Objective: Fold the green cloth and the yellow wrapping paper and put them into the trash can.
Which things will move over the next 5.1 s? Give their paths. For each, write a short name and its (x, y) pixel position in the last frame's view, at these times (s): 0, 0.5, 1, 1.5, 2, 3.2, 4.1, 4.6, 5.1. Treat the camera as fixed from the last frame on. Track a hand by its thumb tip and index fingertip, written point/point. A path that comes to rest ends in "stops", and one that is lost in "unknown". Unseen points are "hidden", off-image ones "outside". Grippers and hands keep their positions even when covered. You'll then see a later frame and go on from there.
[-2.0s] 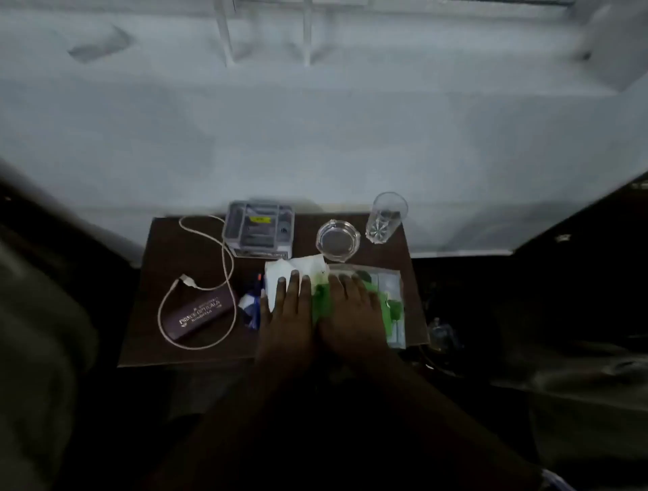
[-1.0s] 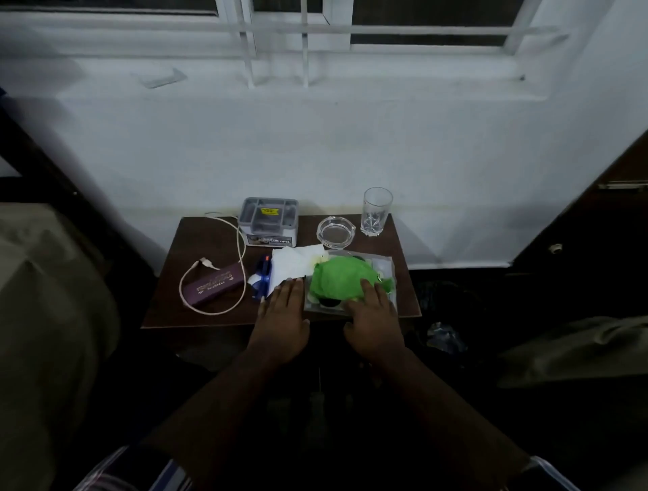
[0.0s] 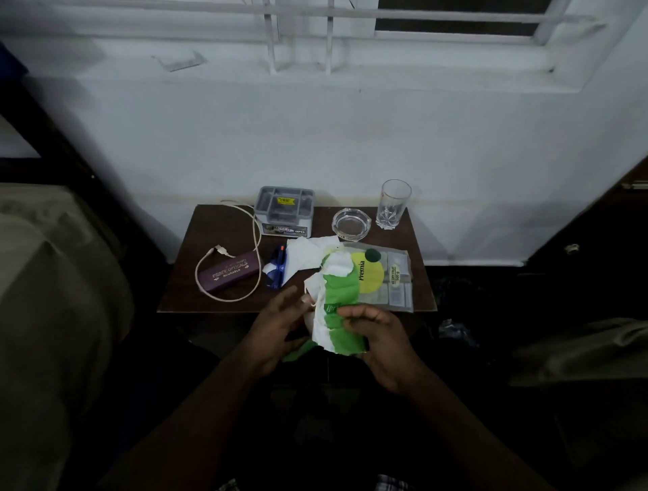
green and white cloth: (335, 307) (293, 311) (316, 301) (293, 308) (291, 300) (322, 296) (311, 296) (326, 307) (348, 282)
clear and yellow Premia wrapper: (370, 274) (370, 274) (370, 274) (370, 274) (370, 274) (360, 273) (353, 268) (347, 274) (364, 260)
left hand: (311, 297)/(306, 288) (305, 299)/(311, 300) (319, 322)/(333, 324) (289, 295)/(315, 293) (274, 284)/(313, 286) (317, 263)/(324, 271) (311, 257)/(322, 265) (331, 267)/(342, 280) (359, 237)/(371, 257)
right hand: (346, 327)/(337, 316) (308, 327)/(323, 302) (315, 318)/(312, 279) (280, 303)/(294, 296) (290, 294)/(291, 284) (396, 282)/(411, 264) (372, 287)/(367, 269) (349, 285)/(353, 259) (345, 269)/(354, 251)

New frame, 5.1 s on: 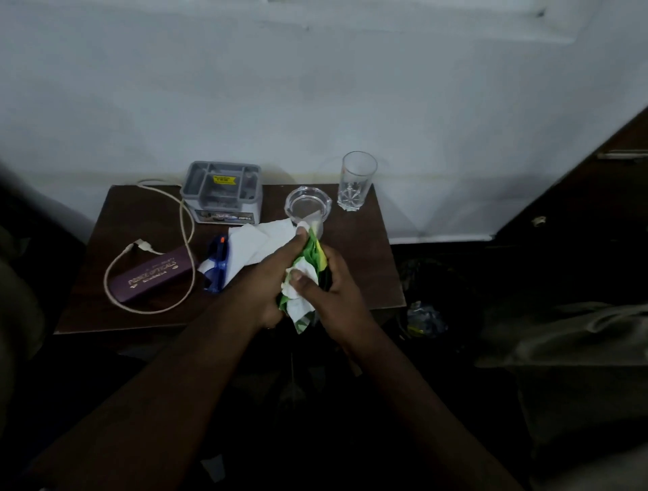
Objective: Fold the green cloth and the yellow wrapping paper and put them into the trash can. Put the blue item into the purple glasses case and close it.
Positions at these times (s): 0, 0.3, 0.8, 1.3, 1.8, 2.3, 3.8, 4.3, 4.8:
green and white cloth: (302, 283) (358, 277) (475, 270) (477, 288) (445, 295) hidden hidden hidden (391, 346)
clear and yellow Premia wrapper: (318, 259) (363, 253) (429, 273) (459, 282) (445, 285) (451, 264) (438, 290) stops
purple glasses case: (152, 274) (152, 274) (152, 274) (152, 274) (152, 274) (152, 274) (149, 270) (146, 226) (192, 292)
left hand: (311, 230)/(328, 253) (342, 234)/(369, 259) (433, 251)/(438, 253) (454, 269)/(435, 263) (444, 285)/(430, 277) (454, 266)/(432, 247) (127, 281)/(137, 282) (83, 275)/(113, 275) (172, 289)/(177, 290)
right hand: (293, 274)/(306, 247) (346, 264)/(360, 236) (426, 278)/(447, 233) (467, 305)/(479, 284) (435, 308)/(445, 288) (437, 282)/(452, 259) (155, 278)/(142, 254) (123, 258)/(128, 229) (180, 306)/(172, 292)

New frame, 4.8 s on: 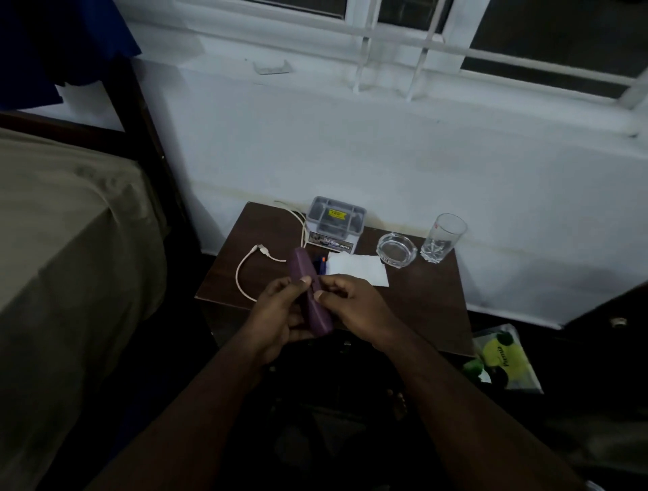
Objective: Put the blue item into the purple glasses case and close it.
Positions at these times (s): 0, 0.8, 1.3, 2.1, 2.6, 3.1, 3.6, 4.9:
purple glasses case: (310, 291) (312, 305) (312, 301) (312, 299) (305, 293) (288, 289) (282, 287) (315, 297)
blue sunglasses: (321, 265) (321, 265) (321, 265) (321, 265) (321, 265) (321, 265) (319, 271) (314, 291)
left hand: (312, 281)/(310, 283) (317, 289)/(309, 297) (316, 286)/(305, 293) (313, 283)/(303, 291) (302, 280)/(300, 284) (274, 273)/(279, 275) (263, 282)/(265, 275) (292, 288)/(320, 296)
right hand: (316, 294)/(309, 283) (321, 301)/(322, 297) (320, 295)/(314, 267) (316, 291)/(309, 283) (315, 282)/(309, 265) (333, 292)/(333, 282) (308, 289)/(314, 289) (326, 303)/(323, 277)

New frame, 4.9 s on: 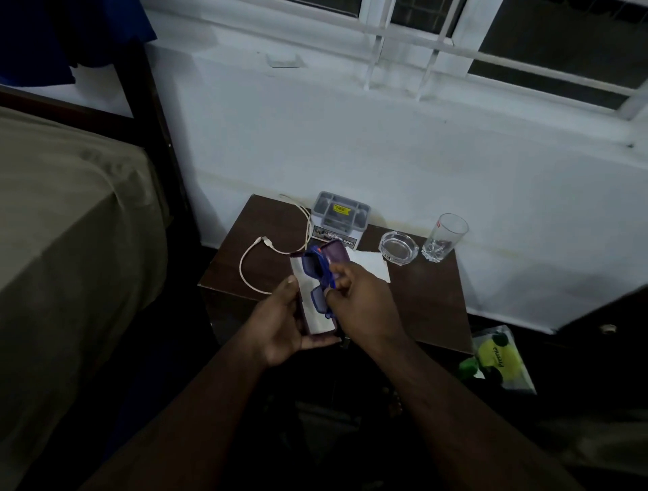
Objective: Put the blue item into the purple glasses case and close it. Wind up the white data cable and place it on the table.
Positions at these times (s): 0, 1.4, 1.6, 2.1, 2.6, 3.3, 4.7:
purple glasses case: (318, 289) (327, 280) (325, 282) (318, 279) (320, 276) (322, 283) (322, 262)
white data cable: (286, 253) (286, 253) (286, 253) (286, 253) (286, 253) (286, 253) (286, 224)
left hand: (299, 277)/(325, 286) (305, 283)/(320, 281) (308, 286)/(319, 282) (319, 294)/(327, 270) (319, 293)/(327, 267) (318, 293)/(320, 284) (294, 225)/(294, 234)
right hand: (333, 291)/(330, 266) (357, 271)/(360, 260) (347, 276)/(344, 265) (322, 294)/(323, 266) (321, 291)/(325, 263) (324, 302)/(320, 300) (328, 271)/(330, 270)

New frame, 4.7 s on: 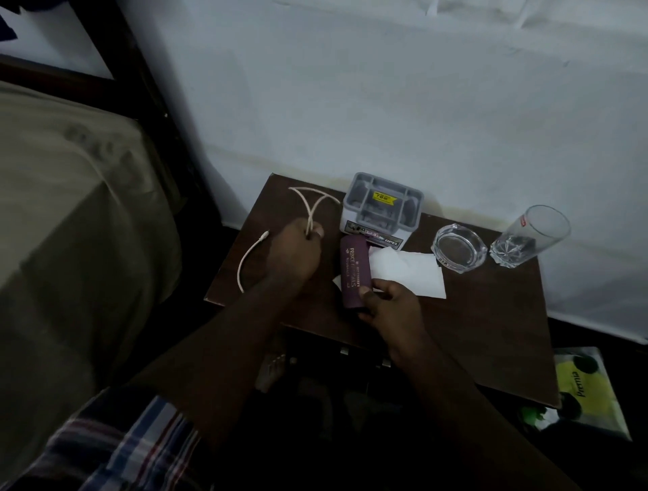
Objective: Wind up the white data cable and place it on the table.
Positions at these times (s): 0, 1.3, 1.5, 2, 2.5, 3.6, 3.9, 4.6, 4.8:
purple glasses case: (355, 271) (321, 271) (314, 271) stops
white data cable: (308, 229) (408, 481) outside outside (541, 463) (420, 407) outside (476, 374) (535, 448)
left hand: (319, 227)/(319, 238) (382, 325)/(390, 309) (470, 407)/(490, 380) (464, 327)/(489, 362) (423, 376)/(432, 395) (329, 311)/(336, 298) (439, 340)/(453, 333) (404, 289)/(412, 310) (468, 368)/(481, 375)
right hand: (363, 287)/(366, 282) (496, 416)/(457, 401) (561, 425)/(514, 441) (544, 444)/(490, 432) outside (551, 367)/(532, 363) (486, 360)/(478, 348) (493, 380)/(450, 421) (579, 306)/(529, 300)

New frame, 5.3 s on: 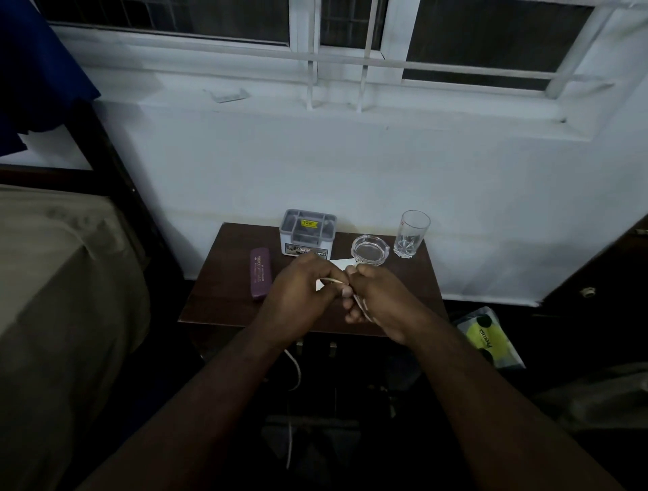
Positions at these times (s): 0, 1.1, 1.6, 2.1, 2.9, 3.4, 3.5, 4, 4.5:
white data cable: (347, 290) (348, 293) (360, 271) (356, 303) (359, 274) (359, 292) (359, 291) (361, 288) (349, 323)
left hand: (346, 288)/(348, 287) (346, 285)/(338, 278) (348, 286)/(353, 292) (346, 281)/(341, 275) (350, 293)/(347, 302) (339, 287)/(340, 275) (333, 281)/(332, 260) (358, 291)/(349, 292) (347, 301)/(339, 284)
right hand: (346, 270)/(342, 290) (343, 262)/(335, 300) (387, 213)/(371, 239) (345, 256)/(341, 300) (375, 224)/(355, 249) (350, 250)/(346, 270) (354, 248)/(347, 267) (357, 248)/(339, 265) (335, 262)/(311, 312)

